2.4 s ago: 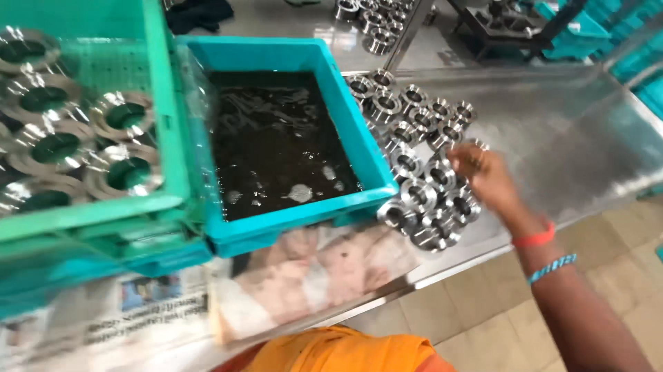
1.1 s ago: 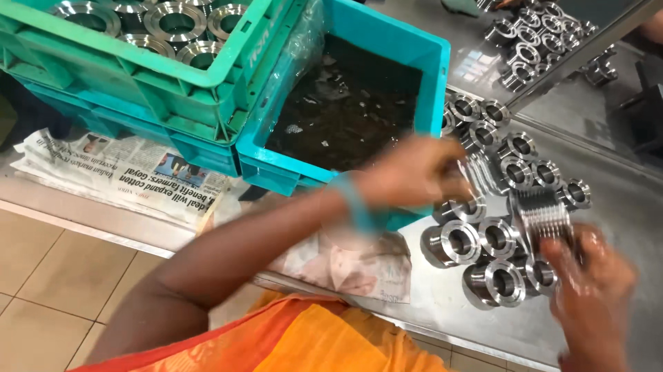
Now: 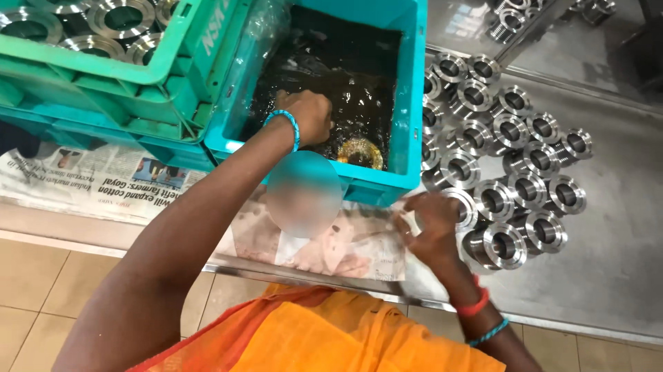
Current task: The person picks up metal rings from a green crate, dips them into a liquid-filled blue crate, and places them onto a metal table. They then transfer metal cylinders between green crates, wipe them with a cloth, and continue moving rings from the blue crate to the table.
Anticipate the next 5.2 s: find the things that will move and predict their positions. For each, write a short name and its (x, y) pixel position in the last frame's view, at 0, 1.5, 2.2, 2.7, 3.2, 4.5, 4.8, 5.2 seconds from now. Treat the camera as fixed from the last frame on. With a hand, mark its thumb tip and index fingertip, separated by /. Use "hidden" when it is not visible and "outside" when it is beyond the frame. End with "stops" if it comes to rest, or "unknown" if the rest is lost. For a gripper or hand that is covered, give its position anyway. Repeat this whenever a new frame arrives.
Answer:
flanged steel ring: (302, 132) (281, 116) stops
flanged steel ring: (456, 210) (456, 203) (429, 87) (302, 82) (315, 78) stops
flanged steel ring: (497, 246) (499, 250) (515, 131) (344, 96) (355, 106) stops
flanged steel ring: hidden hidden hidden hidden (446, 114) outside (305, 29) (311, 27)
flanged steel ring: hidden hidden hidden hidden (483, 131) (449, 39) (356, 53) (364, 67)
left hand: (327, 128)/(322, 125) (437, 232)/(451, 219) (424, 108)/(418, 81) (312, 90)/(312, 83) (427, 121)/(433, 118) (372, 36)/(362, 23) (327, 46)/(323, 34) (327, 39)/(329, 37)
right hand: (399, 215)/(403, 209) (473, 267)/(494, 252) (522, 155)/(515, 144) (352, 116)/(360, 105) (461, 129)/(463, 129) (443, 59)/(442, 58) (361, 69)/(370, 55) (375, 69)/(379, 62)

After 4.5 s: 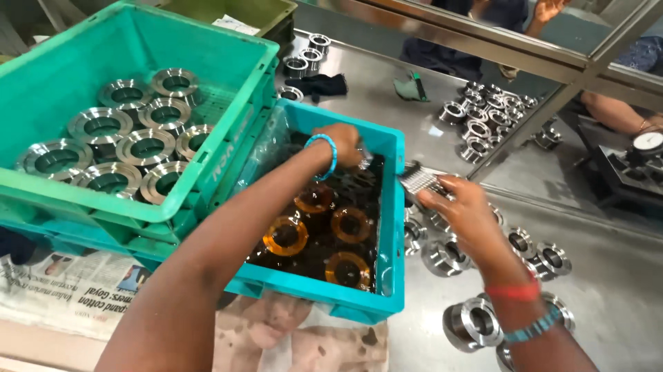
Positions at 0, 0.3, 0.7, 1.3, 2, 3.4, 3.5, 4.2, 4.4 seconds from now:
flanged steel ring: (360, 157) (304, 166) (310, 163) (274, 202) stops
flanged steel ring: (423, 183) (347, 176) (353, 188) (353, 194) (353, 194) (330, 195) (331, 197) (328, 204) (328, 204)
flanged steel ring: hidden hidden hidden hidden (407, 251) (347, 167) (353, 174) stops
left hand: (360, 167)/(352, 156) (322, 167)/(319, 156) (322, 161)/(324, 158) (296, 208)/(298, 198) (318, 204)/(320, 187) (336, 217)/(327, 202) (333, 217)/(326, 202) (320, 228)/(318, 206) (320, 234)/(318, 209)
right hand: (419, 196)/(418, 193) (351, 189)/(358, 177) (363, 190)/(366, 183) (392, 242)/(388, 227) (401, 259)/(407, 248) (361, 172)/(361, 166) (365, 166)/(365, 162) (398, 218)/(397, 204) (411, 203)/(421, 197)

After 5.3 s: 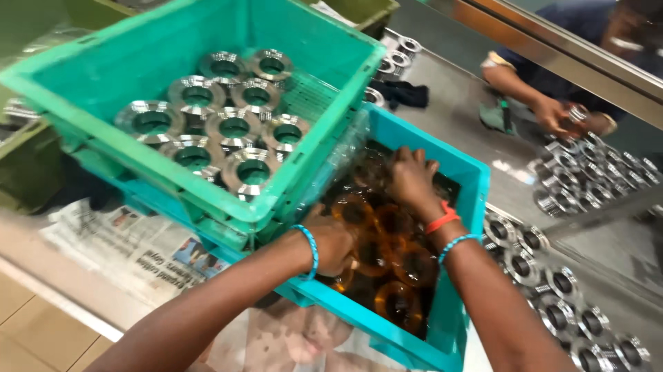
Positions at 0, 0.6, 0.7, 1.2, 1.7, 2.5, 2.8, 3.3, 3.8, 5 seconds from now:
flanged steel ring: (436, 200) (436, 200) (436, 200) (437, 201) (415, 190) (415, 190) (415, 190) (415, 190) hidden hidden
flanged steel ring: (531, 329) (531, 329) (531, 329) (528, 316) (547, 302) (427, 215) (430, 216) (434, 216) hidden hidden
flanged steel ring: hidden (538, 273) (538, 273) (538, 273) (538, 273) (538, 273) (538, 273) (527, 264) (529, 242) (420, 177)
left hand: (352, 265)/(348, 245) (377, 272)/(370, 253) (391, 275)/(383, 256) (409, 249)/(430, 222) (394, 242)/(396, 220) (389, 245)/(395, 210) (400, 234)/(394, 203) (407, 226)/(401, 194) (412, 233)/(404, 209) (423, 247)/(420, 221)
right hand: (388, 182)/(390, 171) (553, 350)/(553, 343) (528, 350)/(532, 338) (494, 322)/(510, 310) (532, 302)/(536, 297) (434, 227)/(434, 226) (454, 214)/(451, 213) (506, 281)/(519, 270) (525, 254)/(521, 257) (417, 188)/(428, 180)

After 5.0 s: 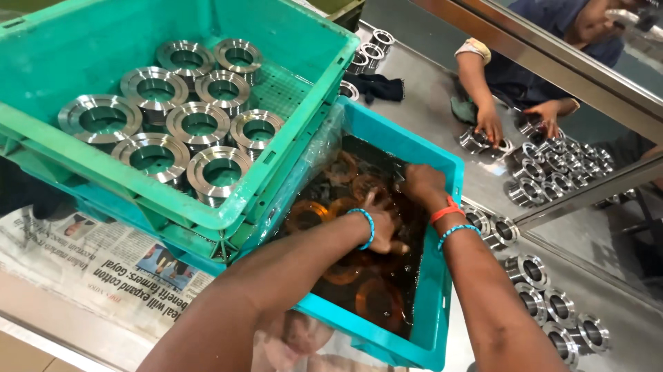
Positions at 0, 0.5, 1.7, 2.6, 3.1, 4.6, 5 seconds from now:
flanged steel ring: (379, 302) (379, 302) (390, 300) (418, 347) hidden hidden hidden
flanged steel ring: (402, 176) (407, 194) (450, 215) (450, 215) hidden hidden hidden
navy blue cloth: (43, 196) (43, 196) hidden hidden hidden (124, 142) (44, 176)
left hand: (408, 249)/(404, 221) (421, 262)/(400, 239) (336, 279)/(332, 256) (337, 273)/(344, 249) (331, 257)/(333, 237) (98, 175)/(96, 162) outside/(2, 216)
right hand: (399, 188)/(410, 178) (410, 190)/(411, 184) (417, 311)/(410, 294) (452, 327)/(455, 292) (442, 328)/(442, 303) (117, 271)/(107, 252) (98, 237)/(100, 229)

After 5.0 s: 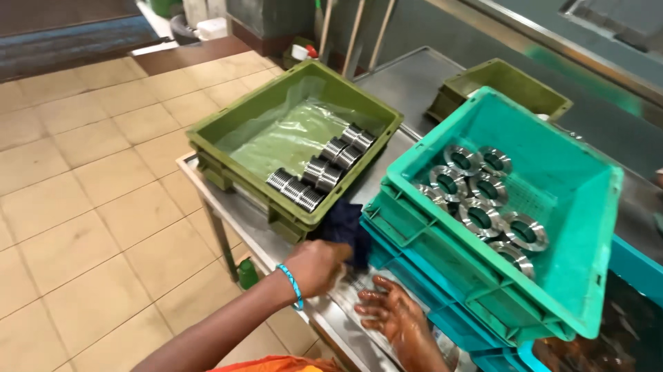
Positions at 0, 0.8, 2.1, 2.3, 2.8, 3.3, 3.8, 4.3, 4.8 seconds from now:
navy blue cloth: (345, 231) (410, 292) (353, 241) (361, 253) (356, 293) (348, 273) (362, 256) (367, 233) (329, 266)
left hand: (342, 267)/(341, 263) (350, 259)/(361, 237) (327, 248)/(349, 233) (348, 297)/(358, 258) (367, 333)/(366, 320) (353, 244)/(335, 202) (375, 259)/(363, 219) (324, 187)/(375, 190) (183, 76)/(180, 53)
right hand: (388, 295)/(373, 283) (410, 286)/(410, 253) (353, 238)/(355, 221) (342, 279)/(348, 253) (343, 266)/(328, 269) (313, 283)/(323, 255) (393, 255)/(368, 225) (372, 240)/(370, 221) (351, 259)/(338, 231)

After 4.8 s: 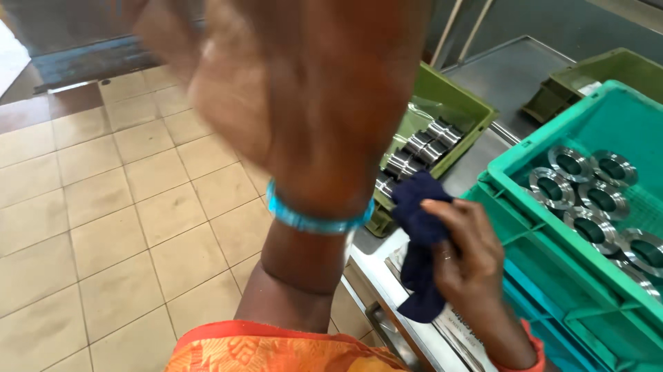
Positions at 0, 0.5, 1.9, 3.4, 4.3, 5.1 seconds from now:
navy blue cloth: (422, 238) (363, 255) (361, 261) (427, 210) (417, 130) (472, 179)
olive green crate with plastic liner and cylinders: (420, 139) (420, 139) (420, 139) (420, 139) (325, 79) (333, 76)
left hand: (321, 41)/(326, 18) outside (335, 12)/outside (418, 212)/(435, 199) (337, 105)/(342, 68) (316, 96)/(337, 67)
right hand: (445, 235)/(438, 204) (383, 280)/(356, 257) (382, 268)/(364, 239) (513, 260)/(477, 220) (411, 144)/(417, 118) (424, 186)/(441, 177)

